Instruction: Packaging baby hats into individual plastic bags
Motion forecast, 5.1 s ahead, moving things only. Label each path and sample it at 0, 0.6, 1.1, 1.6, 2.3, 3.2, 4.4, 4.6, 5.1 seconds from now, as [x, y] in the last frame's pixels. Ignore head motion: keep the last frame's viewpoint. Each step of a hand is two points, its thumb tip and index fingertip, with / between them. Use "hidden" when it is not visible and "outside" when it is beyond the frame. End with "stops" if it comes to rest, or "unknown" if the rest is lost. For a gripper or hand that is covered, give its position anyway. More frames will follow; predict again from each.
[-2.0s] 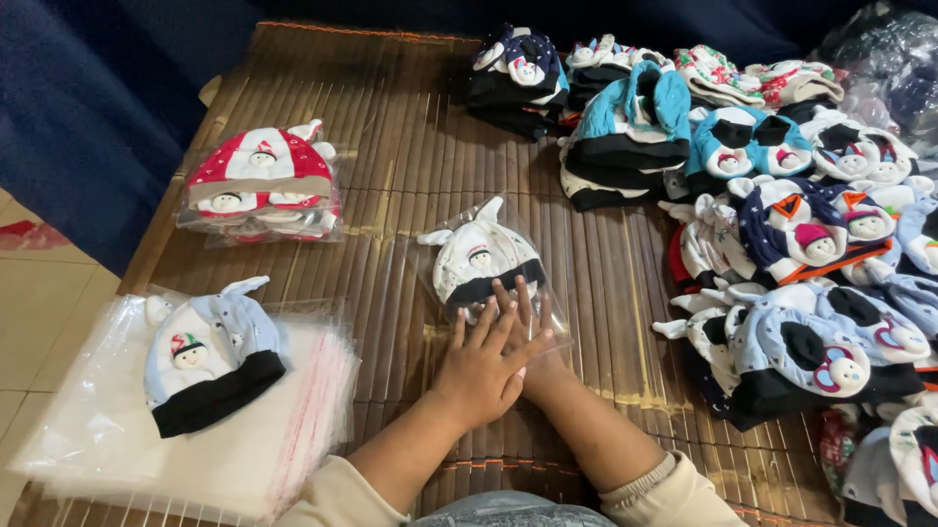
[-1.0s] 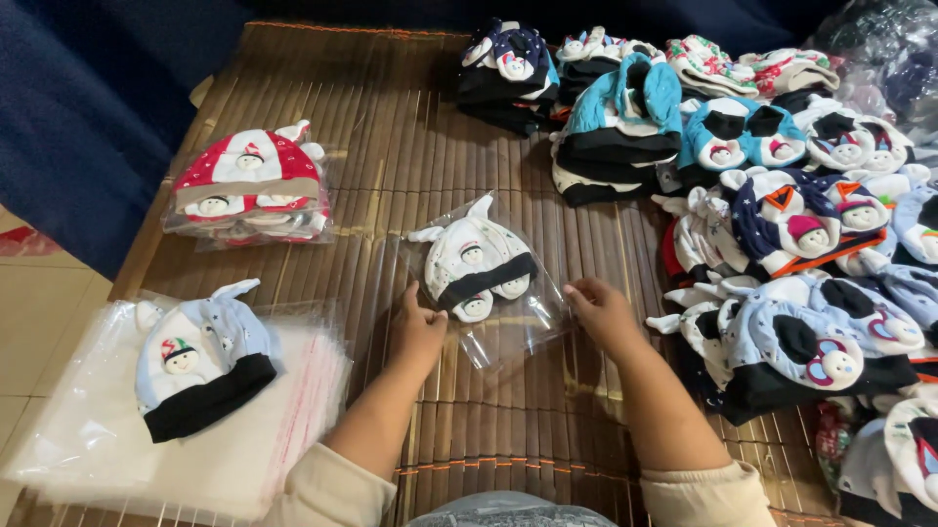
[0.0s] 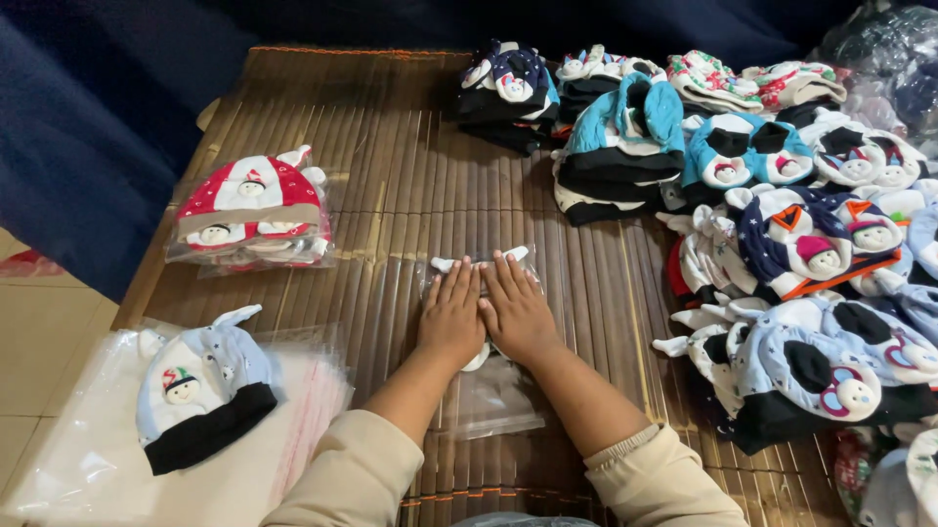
white baby hat set in clear plastic bag: [484, 315] [484, 316] [498, 324] [493, 323] [496, 324] [499, 311] [510, 316] [513, 313] [505, 312]
left hand: [477, 310]/[476, 266] [480, 310]/[476, 269] [457, 313]/[456, 281] [430, 358]/[422, 361] [429, 367]/[425, 369] [427, 351]/[432, 350] [438, 371]/[435, 364] [443, 362]/[437, 356] [438, 355]/[431, 355]
right hand: [483, 301]/[484, 264] [482, 304]/[484, 268] [545, 290]/[552, 272] [565, 361]/[567, 360] [562, 369]/[563, 364] [574, 353]/[574, 349] [577, 372]/[578, 365] [576, 359]/[578, 359] [570, 356]/[578, 354]

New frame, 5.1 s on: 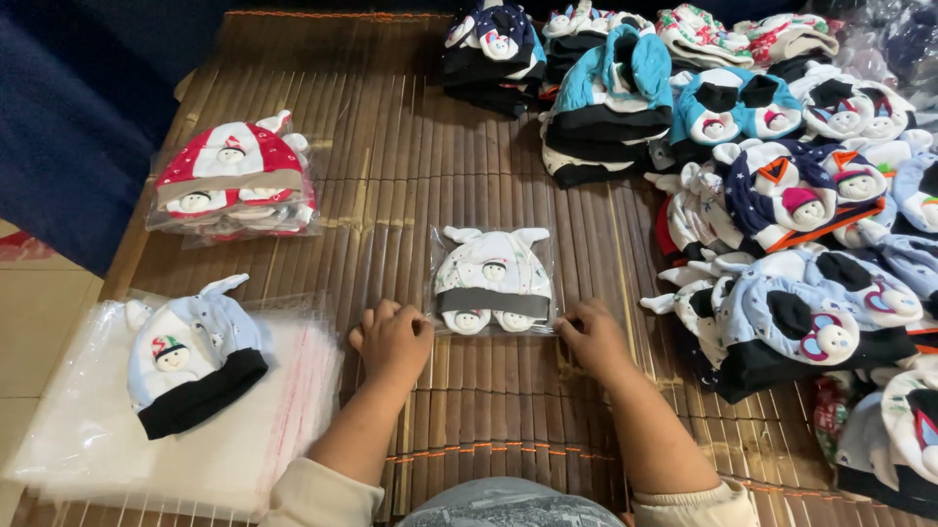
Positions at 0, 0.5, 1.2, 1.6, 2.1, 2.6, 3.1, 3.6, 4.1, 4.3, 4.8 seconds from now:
left hand: [427, 326]/[420, 326] [422, 317]/[416, 318] [480, 274]/[469, 235] [485, 281]/[472, 243] [485, 279]/[472, 244] [482, 277]/[471, 245] [483, 277]/[473, 245] [483, 278]/[473, 246] [482, 279]/[472, 245] [482, 279]/[473, 245] [476, 270]/[459, 236]
right hand: [557, 324]/[565, 322] [554, 323]/[562, 320] [487, 272]/[494, 236] stops

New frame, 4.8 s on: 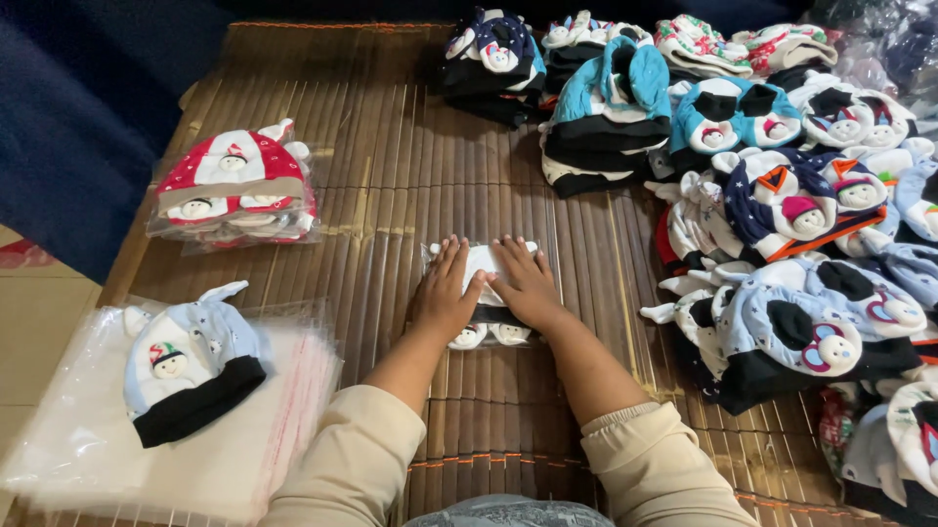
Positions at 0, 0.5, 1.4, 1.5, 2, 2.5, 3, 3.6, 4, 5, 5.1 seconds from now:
white baby hat set in clear plastic bag: [485, 296] [476, 293] [480, 308] [476, 311] [439, 279] [261, 161] [262, 178] [255, 144] stops
left hand: [482, 275]/[465, 241] [408, 253]/[427, 231] [428, 285]/[444, 302] [433, 298]/[440, 304] [393, 279]/[386, 258] [203, 158]/[198, 146] [193, 159]/[165, 147] [266, 244]/[291, 209] [243, 217]/[289, 198] [276, 223]/[281, 172] [296, 223]/[293, 172]
right hand: [490, 277]/[493, 245] [494, 297]/[503, 248] [486, 361]/[478, 321] [479, 372]/[473, 328] [508, 366]/[515, 320] [508, 374]/[517, 326] stops

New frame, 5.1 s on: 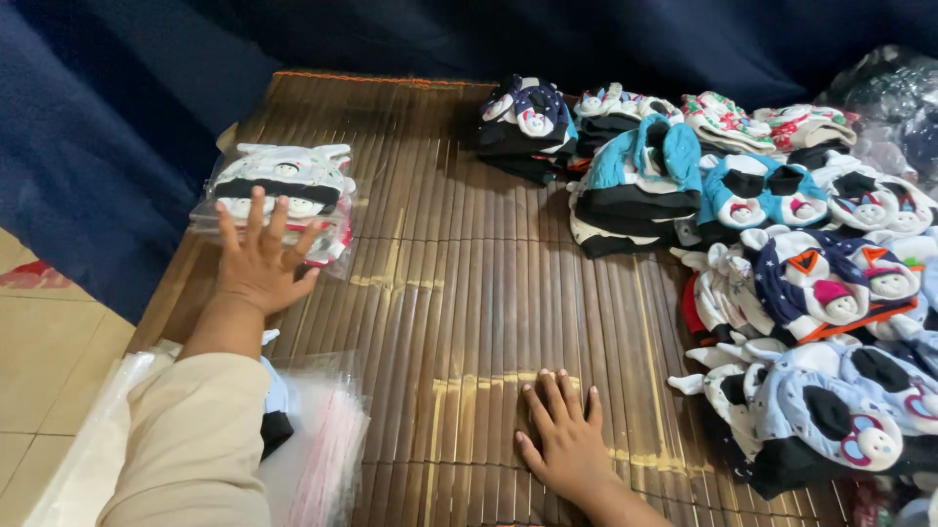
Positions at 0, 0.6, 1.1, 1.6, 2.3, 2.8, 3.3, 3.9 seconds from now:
navy star-print baby hat: [526, 130] [526, 130] [526, 130] [520, 126] [537, 63] [474, 251] [478, 292] [479, 302]
navy baby bootie with snowman face: [501, 104] [501, 104] [501, 104] [505, 106] [526, 56] [456, 174] [440, 192] [451, 202]
navy baby bootie with snowman face: [538, 113] [538, 113] [538, 113] [547, 98] [554, 49] [533, 183] [512, 321] [510, 323]
left hand: [318, 268]/[322, 220] [464, 288]/[446, 245] [467, 289]/[458, 262] [465, 290]/[455, 263] [465, 294]/[454, 260] [462, 293]/[447, 265] [450, 288]/[451, 267] [458, 308]/[464, 284]
right hand: [520, 438]/[532, 386] [526, 348]/[533, 306] [522, 163]/[496, 114] [517, 129]/[511, 116] [573, 59]/[566, 47] [505, 241]/[497, 235] [477, 279]/[474, 258] [454, 229]/[455, 218]

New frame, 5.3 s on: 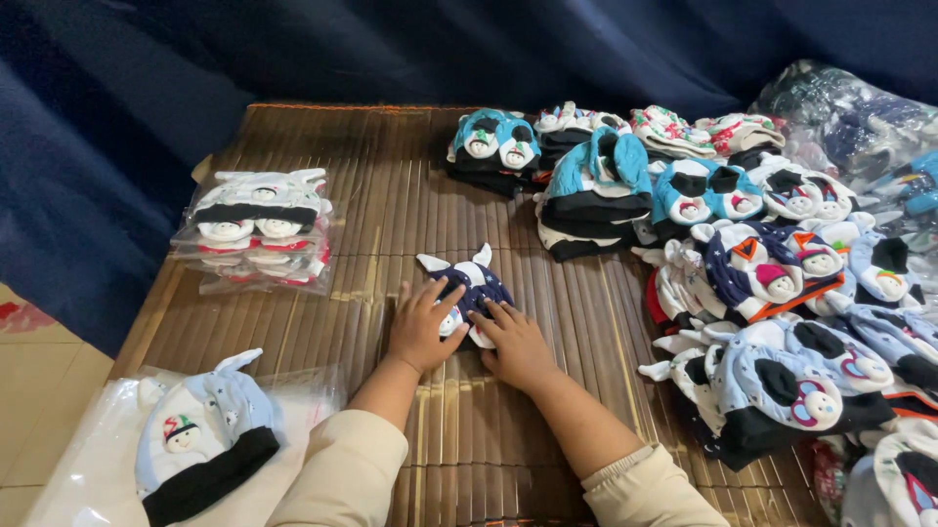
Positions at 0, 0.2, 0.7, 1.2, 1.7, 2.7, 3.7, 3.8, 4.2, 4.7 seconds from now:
navy star-print baby hat: [467, 297] [491, 366] [491, 366] [491, 366] [491, 366] [488, 361] [499, 345] stops
navy baby bootie with snowman face: [448, 305] [457, 327] [441, 361] [395, 349] [395, 357] stops
navy baby bootie with snowman face: [485, 313] [493, 329] [544, 363] [557, 348] [556, 345] [593, 343] [547, 376] [542, 380] [521, 396] [537, 398]
left hand: [465, 325]/[461, 286] [472, 359]/[471, 313] [443, 365]/[437, 340] [409, 388]/[412, 351] [500, 412]/[492, 353] [478, 399]/[496, 370] [503, 358]/[516, 342] [504, 361]/[520, 345] [482, 382]/[501, 360] [464, 398]/[478, 360]
right hand: [486, 355]/[471, 315] [498, 368]/[483, 340] [545, 382]/[536, 355] [563, 387]/[548, 349] [563, 389]/[544, 347] [595, 357]/[599, 335] [509, 404]/[499, 380] [517, 400]/[510, 374] [532, 405]/[523, 384] [440, 395]/[431, 369]

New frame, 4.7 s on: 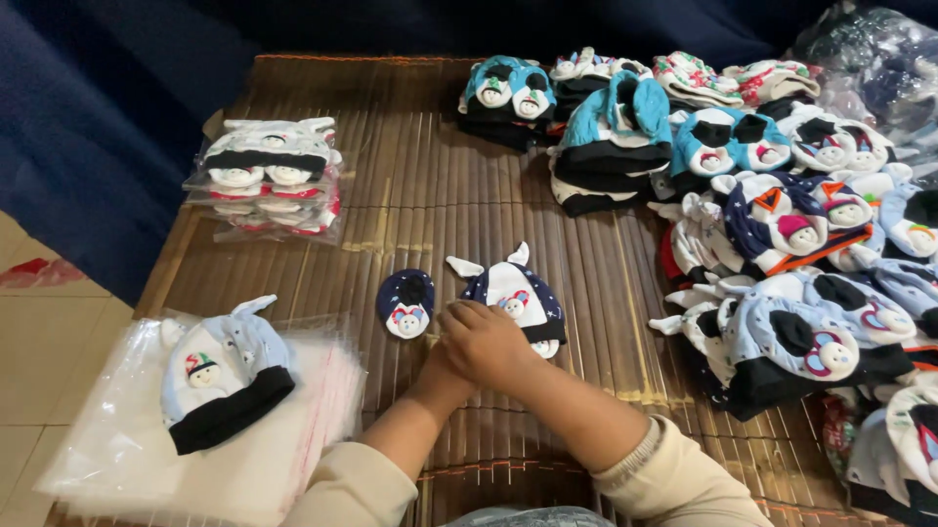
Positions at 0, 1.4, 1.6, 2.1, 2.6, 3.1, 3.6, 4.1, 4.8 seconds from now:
navy baby bootie with snowman face: [406, 302] [533, 311] [499, 325] [492, 339] [482, 345] stops
left hand: [474, 347]/[487, 311] [485, 326]/[477, 322] [473, 317]/[473, 313] [478, 321]/[480, 309] [470, 333]/[478, 319] [454, 342]/[460, 318] [456, 342]/[463, 330] [463, 346]/[454, 313] [460, 344]/[456, 321]
right hand: [450, 339]/[441, 314] [533, 342]/[534, 315] [501, 359]/[486, 339] [497, 358]/[488, 330] [480, 362]/[482, 348] [483, 370]/[479, 346] [493, 366]/[485, 354] [543, 335]/[542, 323] [550, 338]/[548, 327]

